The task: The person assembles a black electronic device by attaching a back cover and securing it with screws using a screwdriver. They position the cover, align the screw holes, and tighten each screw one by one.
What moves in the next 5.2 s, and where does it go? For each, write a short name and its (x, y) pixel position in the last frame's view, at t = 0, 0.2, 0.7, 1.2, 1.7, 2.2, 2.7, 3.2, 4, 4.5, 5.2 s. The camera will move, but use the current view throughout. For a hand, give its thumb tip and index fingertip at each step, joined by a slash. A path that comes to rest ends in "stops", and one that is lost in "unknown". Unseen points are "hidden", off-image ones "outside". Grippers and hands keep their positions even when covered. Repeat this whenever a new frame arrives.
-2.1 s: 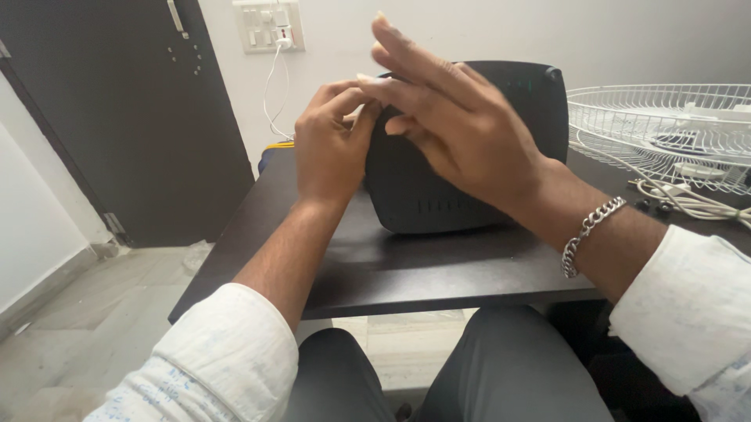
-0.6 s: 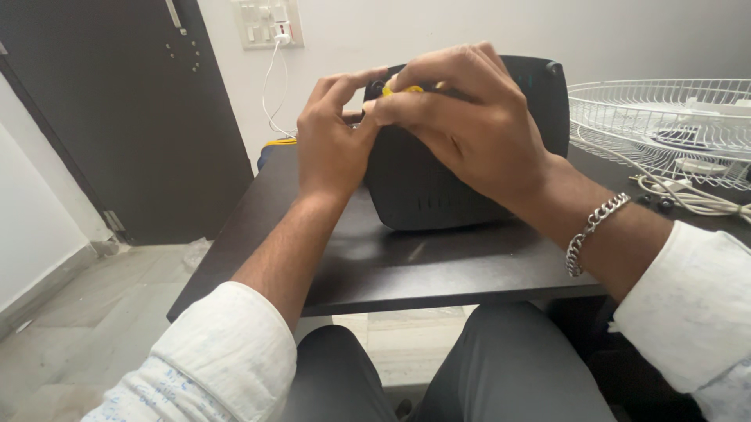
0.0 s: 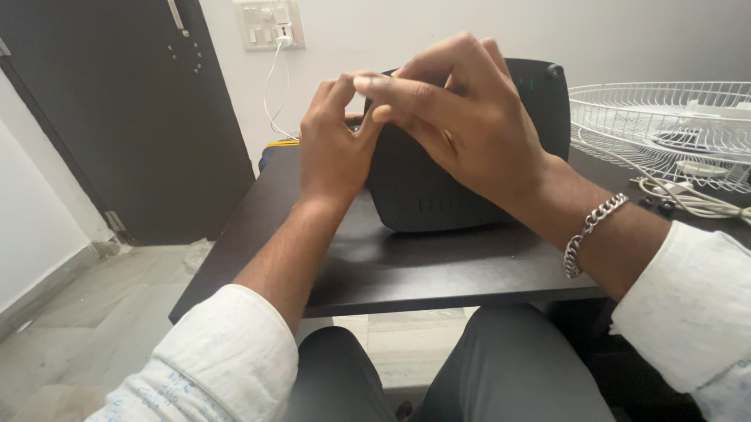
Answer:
right hand: (386, 120)/(369, 88) (400, 101)/(378, 65) (423, 99)/(394, 64) (414, 97)/(389, 56) (407, 102)/(397, 61) (374, 116)/(363, 103) (405, 82)/(395, 53) (394, 116)/(383, 72) (399, 109)/(409, 80) (400, 109)/(411, 78) (399, 103)/(387, 58)

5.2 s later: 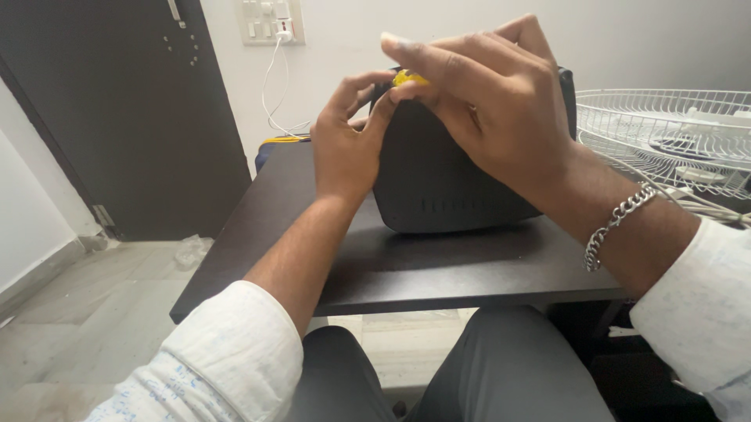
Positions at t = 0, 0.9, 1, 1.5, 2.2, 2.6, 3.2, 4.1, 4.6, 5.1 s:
left hand: (398, 90)/(390, 77) (391, 90)/(388, 79) (388, 90)/(388, 76) (389, 92)/(381, 74) (392, 92)/(381, 77) (393, 93)/(385, 83) (380, 95)/(383, 78) (399, 91)/(389, 72) stops
right hand: (407, 99)/(398, 52) (402, 91)/(404, 64) (396, 103)/(395, 67) (403, 111)/(391, 70) (402, 99)/(405, 65) (419, 79)/(390, 53) (399, 117)/(399, 81) (417, 88)/(417, 69) (407, 89)/(394, 54) (424, 88)/(397, 69)

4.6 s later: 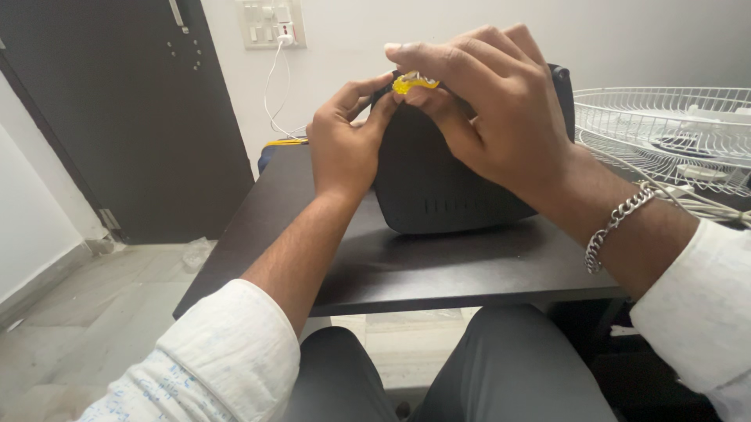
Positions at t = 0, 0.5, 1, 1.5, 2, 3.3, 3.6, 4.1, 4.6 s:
yellow screwdriver: (411, 83) (403, 83) (400, 79) (401, 95) (401, 97) (658, 112) (632, 180) (643, 182) (669, 85)
black rubber foot with screw: hidden hidden hidden hidden hidden (627, 193) (627, 193) (638, 185) (675, 72)
left hand: (398, 91)/(390, 72) (395, 91)/(393, 81) (386, 95)/(388, 86) (393, 92)/(382, 70) (388, 96)/(382, 88) (396, 53)/(381, 44) (522, 73)/(520, 52) (558, 95)/(556, 74) (509, 150)/(546, 181)
right hand: (407, 90)/(393, 55) (423, 89)/(397, 70) (419, 79)/(400, 59) (410, 106)/(388, 83) (398, 105)/(381, 84) (638, 126)/(630, 137) (622, 192)/(606, 178) (633, 198)/(615, 191) (625, 85)/(604, 95)

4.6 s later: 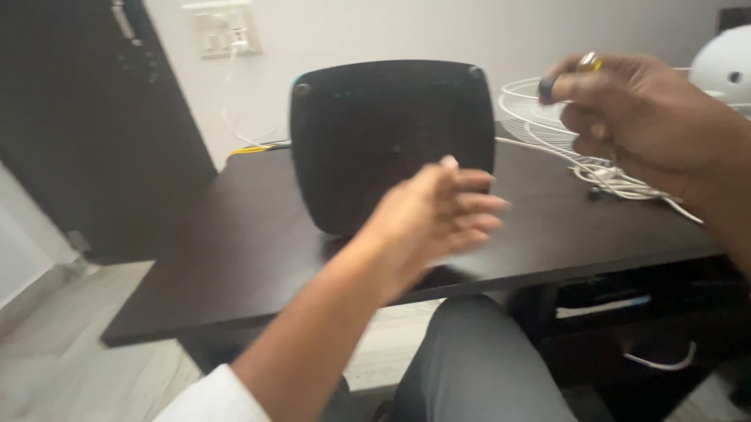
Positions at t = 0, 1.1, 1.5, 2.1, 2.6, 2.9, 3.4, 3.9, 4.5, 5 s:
black table fan base: (394, 148) (394, 148) (394, 148) (394, 148) (394, 148) (394, 148) (394, 148) (394, 148) (391, 163) (423, 119)
yellow screwdriver: (596, 80) (598, 112) (531, 199) (521, 196) (421, 198) (390, 209) (392, 213) (392, 215) (482, 136) (580, 149)
black rubber foot with screw: (547, 88) (542, 82) (502, 224) (498, 212) (355, 236) (320, 247) (317, 247) (315, 249) (403, 169) (514, 143)
left hand: (452, 153)/(493, 180) (369, 169)/(376, 182) (430, 180)/(412, 137) (410, 75)/outside (333, 219)/(324, 193) (349, 211)/(348, 193) (356, 210)/(358, 195) (359, 213)/(358, 196) (373, 211)/(353, 192) (356, 106)/(328, 97)
right hand: (555, 83)/(541, 92) (561, 61)/(558, 91) (501, 213)/(506, 204) (496, 210)/(498, 199) (393, 217)/(394, 209) (366, 225)/(370, 215) (371, 224)/(374, 213) (369, 227)/(373, 217) (460, 151)/(457, 153) (536, 134)/(529, 148)

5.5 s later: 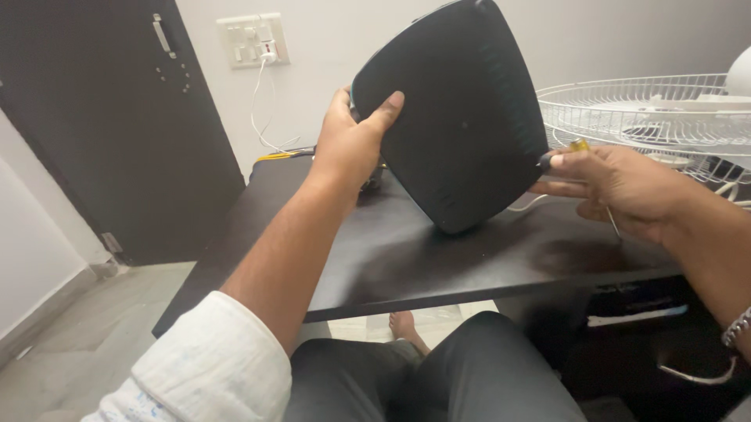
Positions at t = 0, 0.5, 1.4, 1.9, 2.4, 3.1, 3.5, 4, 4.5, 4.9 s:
black table fan base: (454, 118) (419, 97) (417, 106) (405, 114) (405, 165) (404, 168) (408, 166) (427, 168) stops
yellow screwdriver: (590, 170) (747, 169) (736, 148) (646, 143) (595, 161) (593, 130) (576, 171) (483, 215) (426, 224) (429, 217)
black rubber foot with screw: (546, 162) (705, 197) (692, 153) (585, 150) (558, 173) (540, 144) (527, 187) (450, 229) (395, 234) (395, 229)
bundled white power cord: (728, 193) (687, 197) (685, 134) (581, 157) (562, 184) (601, 220) stops
left hand: (398, 95)/(376, 87) (346, 105)/(341, 104) (350, 125)/(342, 122) (348, 143)/(332, 127) (358, 197)/(365, 185) (295, 240)/(331, 193) (346, 217)/(347, 190) (365, 215)/(354, 195) (361, 219)/(364, 198) (371, 218)/(371, 193)
right hand: (547, 153)/(536, 170) (686, 200)/(689, 189) (694, 158)/(705, 146) (590, 155)/(597, 151) (562, 178)/(568, 173) (549, 145)/(546, 149) (539, 192)/(537, 192) (450, 237)/(457, 227) (400, 240)/(402, 229) (398, 235)/(400, 222)

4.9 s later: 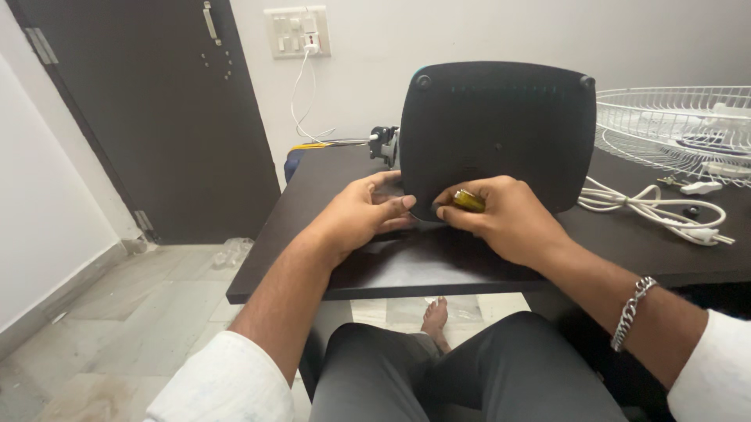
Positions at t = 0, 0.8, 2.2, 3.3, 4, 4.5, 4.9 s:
yellow screwdriver: (468, 200) (455, 198) (446, 196) (465, 232) (453, 230) stops
black rubber foot with screw: (435, 210) (422, 209) (419, 211) stops
left hand: (410, 199)/(409, 178) (411, 214)/(412, 180) (412, 214)/(422, 192) (407, 208)/(414, 196) stops
right hand: (439, 216)/(439, 204) (429, 208)/(428, 202) (420, 203)/(437, 201) (443, 235)/(456, 217) (436, 230)/(443, 216) (438, 234)/(429, 214) (437, 236)/(428, 218)

